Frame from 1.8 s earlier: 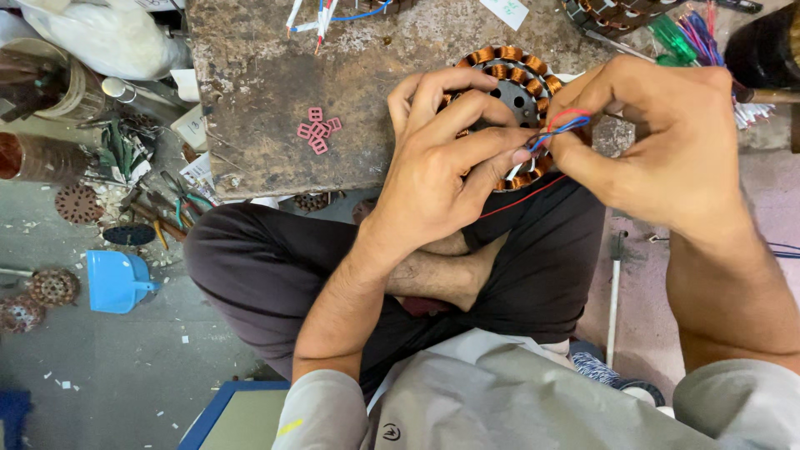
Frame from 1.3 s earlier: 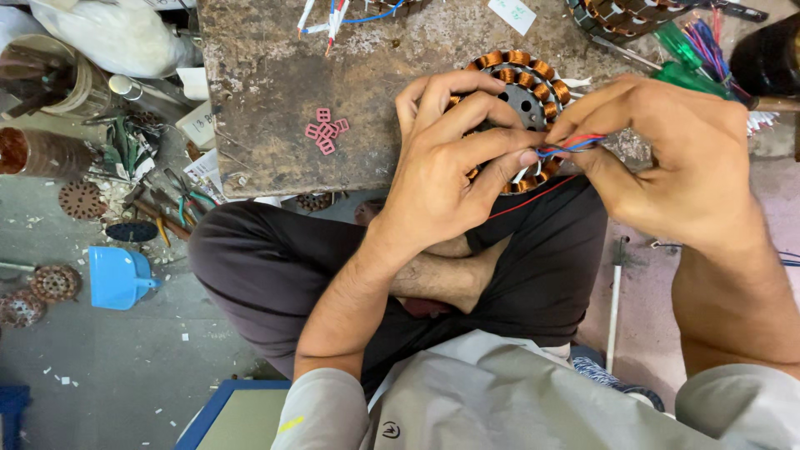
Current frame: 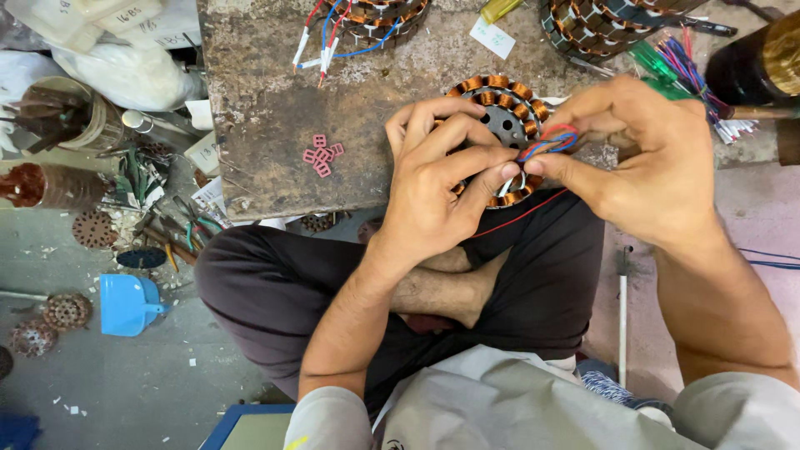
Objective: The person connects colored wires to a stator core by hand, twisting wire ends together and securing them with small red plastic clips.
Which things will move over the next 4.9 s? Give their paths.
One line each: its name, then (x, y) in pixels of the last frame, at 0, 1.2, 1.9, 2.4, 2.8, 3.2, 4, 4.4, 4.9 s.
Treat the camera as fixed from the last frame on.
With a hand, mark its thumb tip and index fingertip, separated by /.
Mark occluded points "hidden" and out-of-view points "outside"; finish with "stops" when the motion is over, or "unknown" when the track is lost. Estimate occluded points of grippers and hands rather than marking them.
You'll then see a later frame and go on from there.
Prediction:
right hand: (532, 156)/(562, 122) (528, 177)/(533, 147) (561, 222)/(572, 189) (561, 196)/(566, 180) (539, 196)/(575, 169) (570, 213)/(597, 193) (503, 216)/(531, 194) (526, 200)/(545, 196) (528, 190)/(552, 184)

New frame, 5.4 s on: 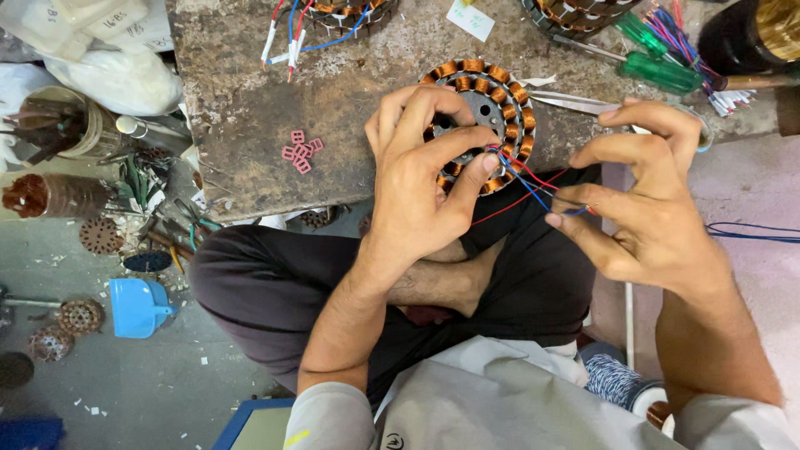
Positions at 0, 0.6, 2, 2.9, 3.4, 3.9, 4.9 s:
copper-wound stator with colored wires: (476, 124) (475, 124) (470, 130) (467, 125) (465, 126) (461, 137) (471, 143)
left hand: (492, 164)/(492, 140) (493, 163)/(492, 139) (484, 167)/(497, 145) (468, 161)/(492, 136) (466, 156)/(487, 125) (461, 149)/(461, 88) (471, 159)/(489, 136)
right hand: (551, 222)/(562, 204) (548, 200)/(557, 186) (531, 189)/(511, 167) (506, 160)/(498, 145) (495, 158)/(483, 134) (463, 219)/(489, 160) (516, 205)/(513, 172)

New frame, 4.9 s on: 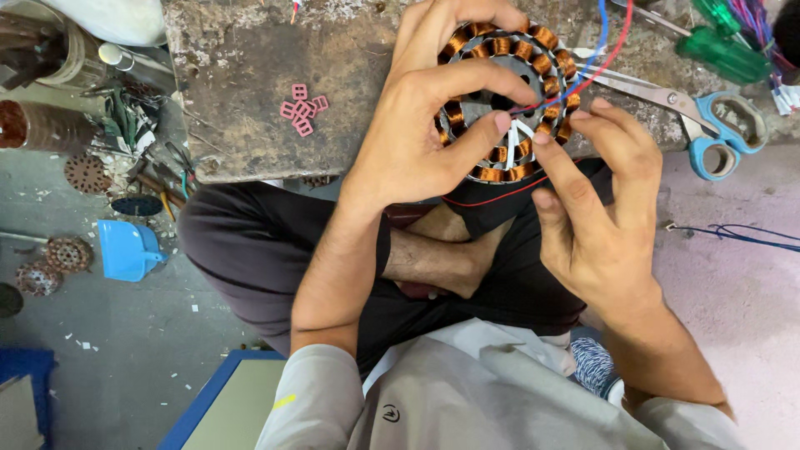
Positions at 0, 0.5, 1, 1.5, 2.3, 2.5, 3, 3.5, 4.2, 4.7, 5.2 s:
copper-wound stator with colored wires: (506, 103) (506, 105) (503, 99) (502, 95) (484, 82) stops
left hand: (494, 124)/(521, 99) (498, 130)/(521, 105) (493, 129)/(519, 97) (487, 114)/(510, 77) (571, 228)/(583, 205) (556, 237)/(568, 229) (553, 224)/(560, 222) (546, 205)/(536, 193) (509, 209)/(502, 175) (498, 222)/(519, 166) (290, 107)/(233, 30)
right hand: (536, 182)/(540, 143) (535, 171)/(537, 143) (513, 155)/(529, 156) (498, 155)/(513, 117) (605, 203)/(604, 192) (587, 227)/(603, 225) (609, 219)/(644, 207) (602, 195)/(641, 215) (508, 228)/(563, 183) (544, 195)/(599, 154) (513, 230)/(569, 44)

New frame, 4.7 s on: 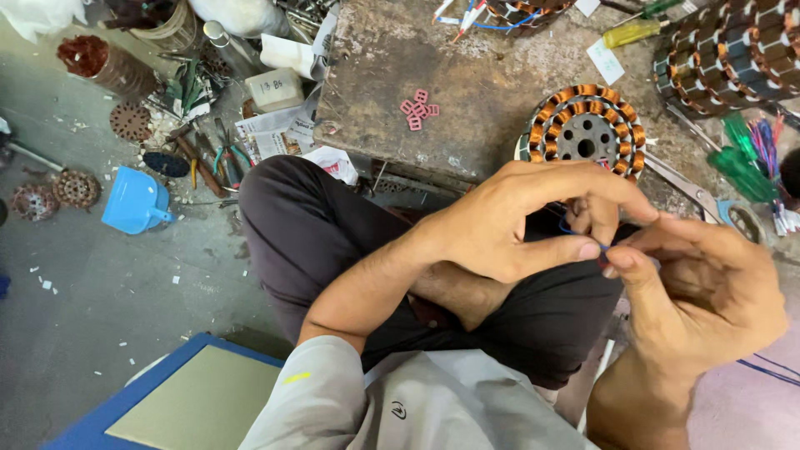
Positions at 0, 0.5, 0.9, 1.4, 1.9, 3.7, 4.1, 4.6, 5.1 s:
copper-wound stator with colored wires: (584, 143) (584, 143) (575, 139) (598, 78) outside outside stops
copper-wound stator with colored wires: hidden hidden hidden hidden hidden hidden (596, 127) (578, 134) (590, 123)
left hand: (593, 248)/(630, 207) (458, 109)/(455, 41) (415, 127)/(445, 87) (442, 95)/(463, 64) (323, 39)/outside (283, 30)/(238, 15) (488, 77)/(482, 46) (460, 100)/(497, 56) (515, 104)/(509, 67)
right hand: (618, 246)/(674, 225) (577, 271)/(681, 135) (540, 218)/(582, 56) (532, 184)/outside (352, 66)/outside unknown

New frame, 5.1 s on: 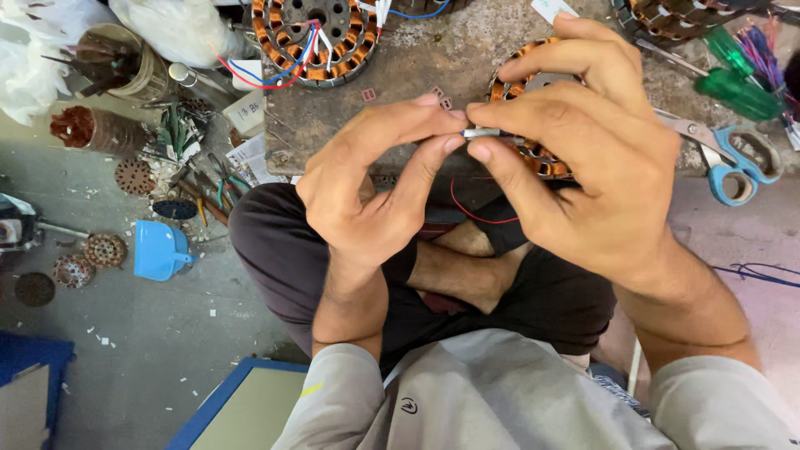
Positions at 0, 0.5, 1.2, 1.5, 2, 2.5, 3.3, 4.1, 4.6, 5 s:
copper-wound stator with colored wires: (548, 110) (556, 113) (556, 113) (570, 120) (565, 134) (573, 133) (573, 125) (575, 127) stops
left hand: (452, 127)/(429, 102) (451, 138)/(423, 150) (446, 108)/(428, 108) (563, 140)/(568, 97) (567, 159)/(568, 144) (595, 172)/(599, 161) (589, 158)/(600, 144) (577, 164)/(592, 156) (591, 164)/(603, 159) (592, 172)/(596, 161)
right hand: (474, 150)/(484, 118) (574, 162)/(587, 115) (578, 188)/(609, 78) (545, 206)/(635, 69) (588, 169)/(608, 154) (580, 157)/(590, 156) (581, 157)/(597, 151) (585, 152)/(601, 155) (587, 152)/(600, 155) (589, 160)/(610, 154)

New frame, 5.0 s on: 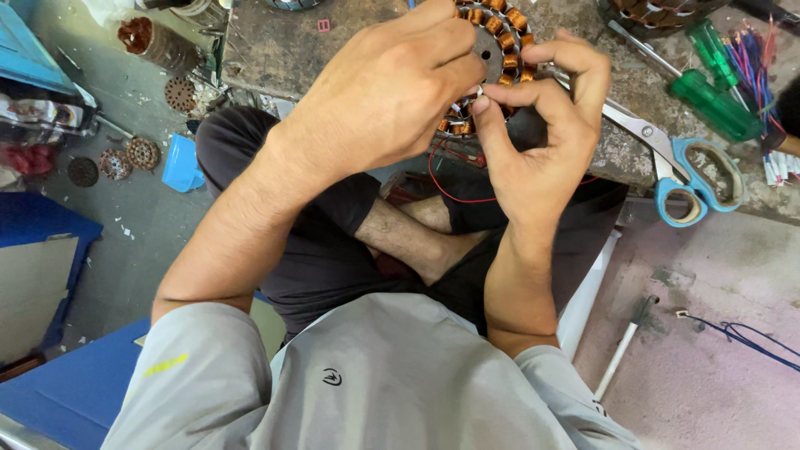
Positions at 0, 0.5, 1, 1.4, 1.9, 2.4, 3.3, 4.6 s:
left hand: (454, 101)/(455, 88) (469, 88)/(471, 66) (466, 93)/(478, 72) (465, 89)/(462, 82) (461, 96)/(458, 87) (463, 82)/(471, 63) (443, 86)/(438, 65) (446, 101)/(447, 86)
right hand: (479, 103)/(494, 96) (484, 92)/(494, 87) (486, 95)/(495, 87) (480, 97)/(495, 90) (504, 89)/(539, 69) (498, 108)/(510, 101) (476, 110)/(481, 104) (470, 97)/(485, 97)

